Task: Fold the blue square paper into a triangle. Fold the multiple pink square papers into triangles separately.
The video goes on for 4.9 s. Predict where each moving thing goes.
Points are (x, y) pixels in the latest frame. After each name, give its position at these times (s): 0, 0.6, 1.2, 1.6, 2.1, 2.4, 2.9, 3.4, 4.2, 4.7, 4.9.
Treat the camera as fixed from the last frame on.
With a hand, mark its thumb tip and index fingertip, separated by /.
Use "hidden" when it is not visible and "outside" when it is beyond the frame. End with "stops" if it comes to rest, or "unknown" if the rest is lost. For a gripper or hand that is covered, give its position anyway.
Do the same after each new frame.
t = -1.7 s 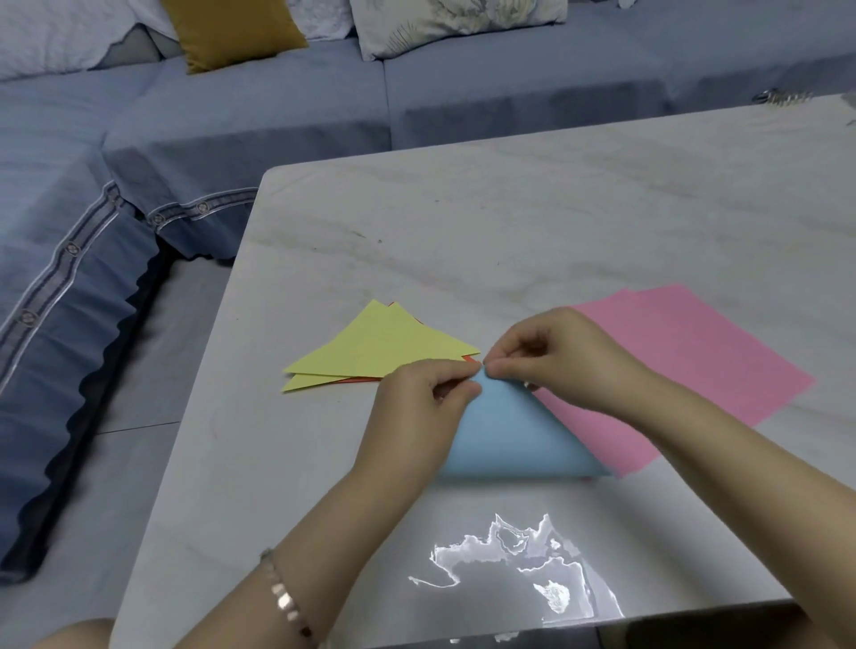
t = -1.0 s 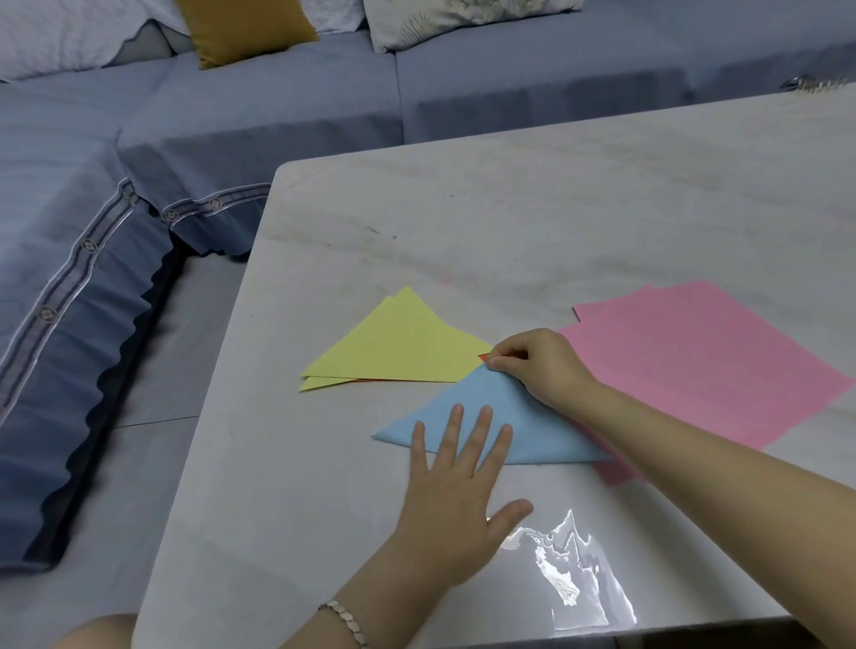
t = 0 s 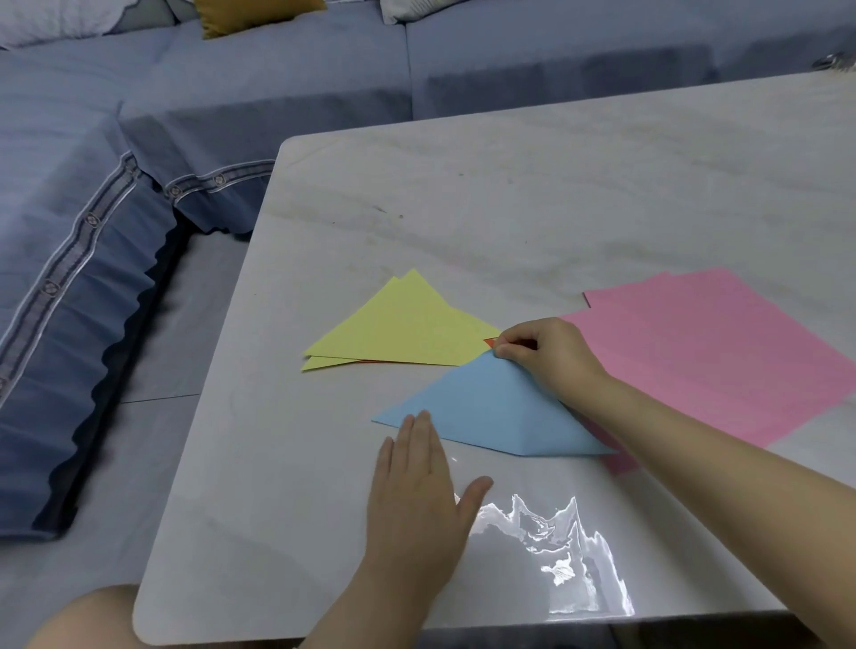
blue square paper: (492, 409) (478, 400) (494, 409) (497, 410) (502, 341) (430, 321) (417, 318) stops
pink square paper: (655, 359) (655, 359) (655, 359) (655, 359) (655, 359) (655, 359) (685, 366) (608, 362) (528, 434) (564, 418) (564, 421)
left hand: (471, 451)/(425, 458) (499, 461)/(461, 469) (483, 471)/(461, 473) (454, 415)/(416, 364) (445, 368)/(427, 376) (398, 331)/(365, 275) (576, 344)/(552, 304) (515, 379)/(515, 358) (473, 400)/(466, 433) (523, 374)/(537, 338) (526, 376)/(543, 348)
right hand: (498, 350)/(491, 358) (504, 352)/(495, 338) (601, 499)/(596, 476) (663, 469)/(655, 475) (614, 457)/(642, 427) (590, 466)/(627, 421) (604, 474)/(634, 432) (624, 419)/(602, 395) (532, 380)/(541, 392) (559, 353)/(569, 328) (554, 364)/(563, 343)

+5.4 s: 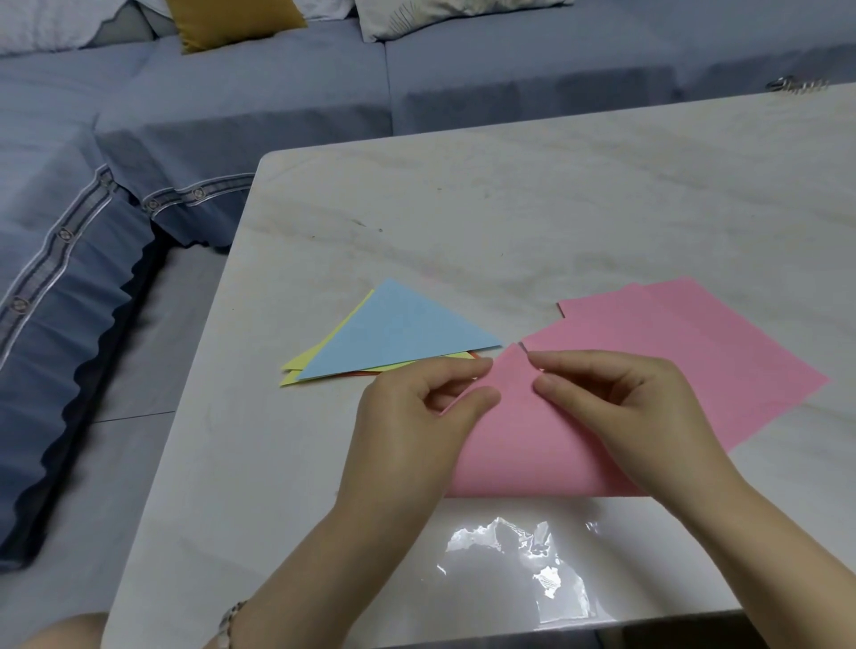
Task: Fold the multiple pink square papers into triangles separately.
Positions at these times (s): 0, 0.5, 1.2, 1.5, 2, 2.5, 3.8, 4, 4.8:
pink square paper: (524, 442) (530, 446) (516, 438) (505, 414) (490, 413) (487, 416) (489, 416) (482, 419) (494, 410)
left hand: (500, 389)/(507, 365) (502, 391)/(519, 368) (486, 381)/(493, 355) (480, 381)/(476, 348) (506, 477)/(479, 429) (517, 494)/(479, 427) (487, 495)/(481, 457) (404, 463)/(393, 453) (392, 341)/(402, 379)
right hand: (530, 379)/(526, 363) (531, 383)/(532, 369) (493, 360)/(496, 367) (486, 350)/(480, 360) (490, 352)/(484, 363) (502, 348)/(494, 343) (540, 484)/(533, 463) stops

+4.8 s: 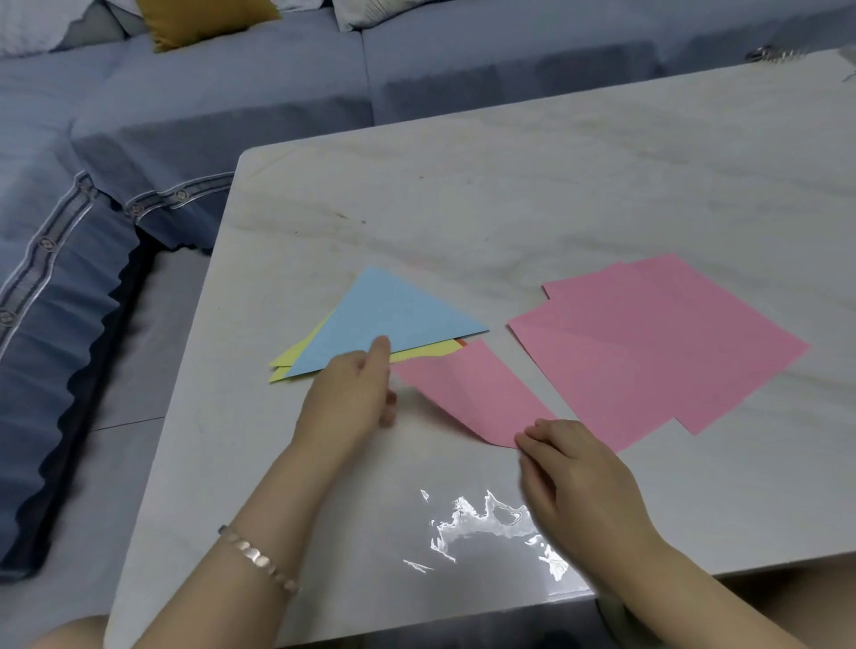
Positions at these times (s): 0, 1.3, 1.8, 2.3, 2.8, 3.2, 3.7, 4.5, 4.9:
pink square paper: (479, 393) (394, 313) stops
pink square paper: (615, 353) (613, 347) (623, 339) (505, 383) (472, 388) (474, 418) (488, 419) (494, 430) (496, 429)
left hand: (375, 331)/(389, 368) (518, 330)/(498, 296) (546, 337)/(543, 328) (448, 385)/(442, 368) (406, 421)/(437, 410) (433, 353)/(455, 363) (465, 380)/(470, 348) (472, 384)/(477, 352) (471, 385)/(477, 359)
right hand: (532, 461)/(522, 445) (558, 426)/(598, 397) (561, 451)/(591, 379) (526, 421)/(501, 429) (502, 401)/(518, 409) (471, 392)/(488, 390) (495, 364)/(499, 339) (501, 369)/(497, 349) (503, 368)/(497, 350)

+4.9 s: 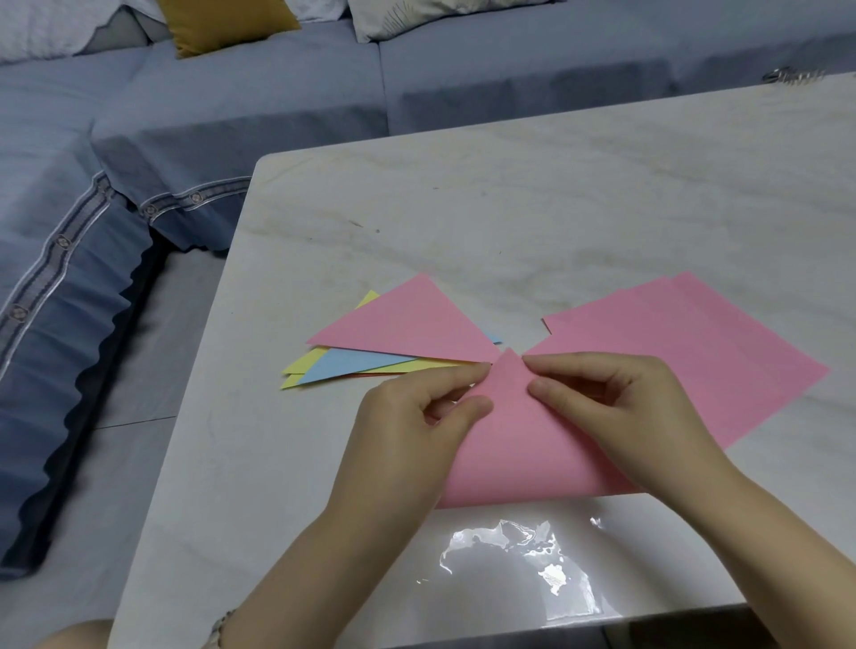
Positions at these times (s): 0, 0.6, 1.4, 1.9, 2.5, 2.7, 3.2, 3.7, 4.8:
pink square paper: (515, 447) (500, 421) (484, 407) (487, 402) (495, 414) (499, 412) (489, 412) (490, 413) (412, 334)
pink square paper: (649, 344) (649, 344) (649, 344) (649, 344) (649, 344) (649, 344) (649, 344) (649, 344) (675, 354)
left hand: (489, 401)/(497, 375) (470, 368)/(471, 340) (514, 501)/(499, 436) (508, 497)/(468, 429) (513, 497)/(499, 438) (519, 496)/(496, 449) (394, 464)/(381, 442) (447, 411)/(408, 378) (579, 347)/(550, 319)
right hand: (522, 385)/(518, 367) (483, 348)/(481, 354) (492, 346)/(482, 352) (511, 478)/(510, 454) (623, 491)/(621, 476) (586, 467)/(578, 447) (547, 478)/(539, 463) (548, 477)/(539, 469) (594, 430)/(599, 406)

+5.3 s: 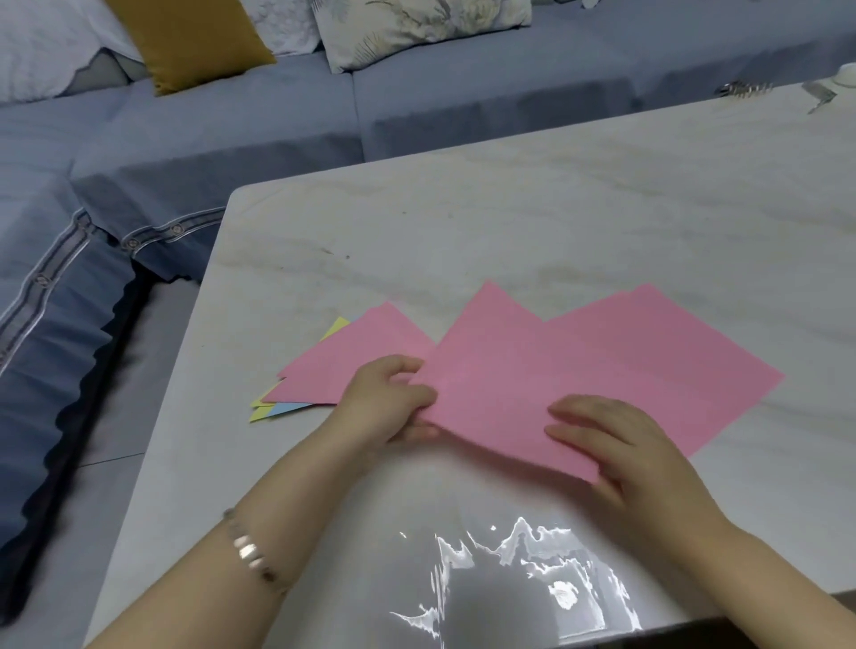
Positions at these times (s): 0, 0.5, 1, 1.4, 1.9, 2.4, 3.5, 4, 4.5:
pink square paper: (523, 381) (445, 427) (464, 464) (458, 463) (456, 469) (459, 479) (463, 480) (471, 473) (470, 431)
left hand: (435, 396)/(442, 374) (413, 411)/(413, 414) (414, 429)/(394, 477) (448, 414)/(445, 385) (442, 422)/(448, 392) (444, 433)/(446, 409) (445, 428)/(457, 407) (448, 416)/(464, 393) (471, 459)/(460, 434)
right hand: (568, 438)/(544, 422) (481, 464)/(469, 473) (484, 426)/(489, 435) (477, 418)/(484, 390) (480, 410)/(476, 394) (480, 418)/(476, 399) (487, 417)/(475, 399) (452, 397)/(446, 398) (459, 374)/(454, 378)

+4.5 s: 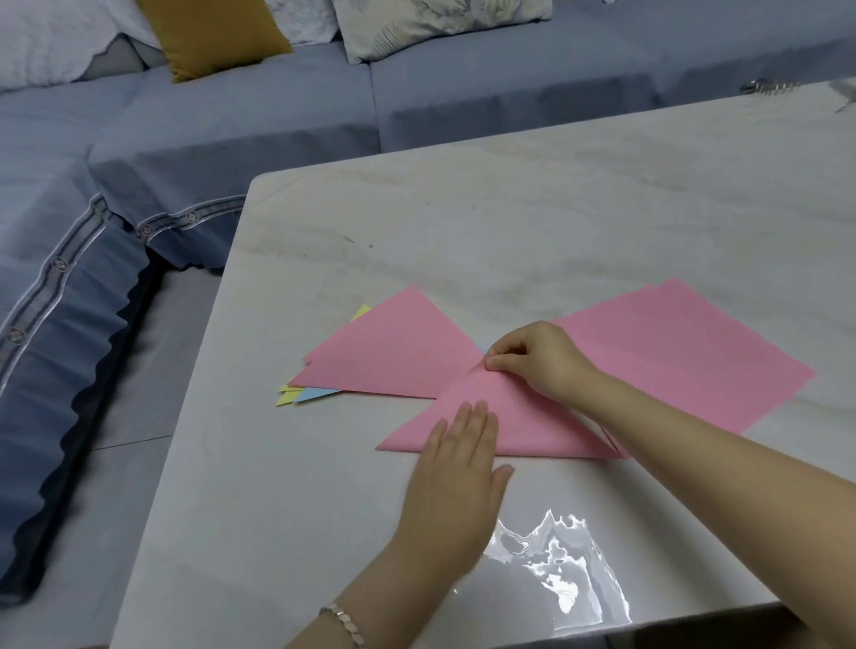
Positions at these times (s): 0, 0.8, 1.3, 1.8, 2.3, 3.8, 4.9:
pink square paper: (502, 419) (492, 416) (499, 421) (500, 422) (497, 422) (407, 353) (407, 353)
pink square paper: (647, 351) (647, 351) (647, 351) (647, 351) (647, 351) (661, 360) (513, 435)
left hand: (503, 446)/(488, 422) (524, 505)/(481, 437) (524, 505)/(480, 435) (526, 505)/(496, 436) (446, 484)/(438, 458) (459, 404)/(457, 375) (457, 427)/(454, 418)
right hand: (487, 363)/(482, 367) (526, 451)/(521, 437) (555, 488)/(547, 470) (596, 473)/(583, 460) (545, 483)/(536, 467) (642, 437)/(634, 408) (522, 458)/(530, 467)

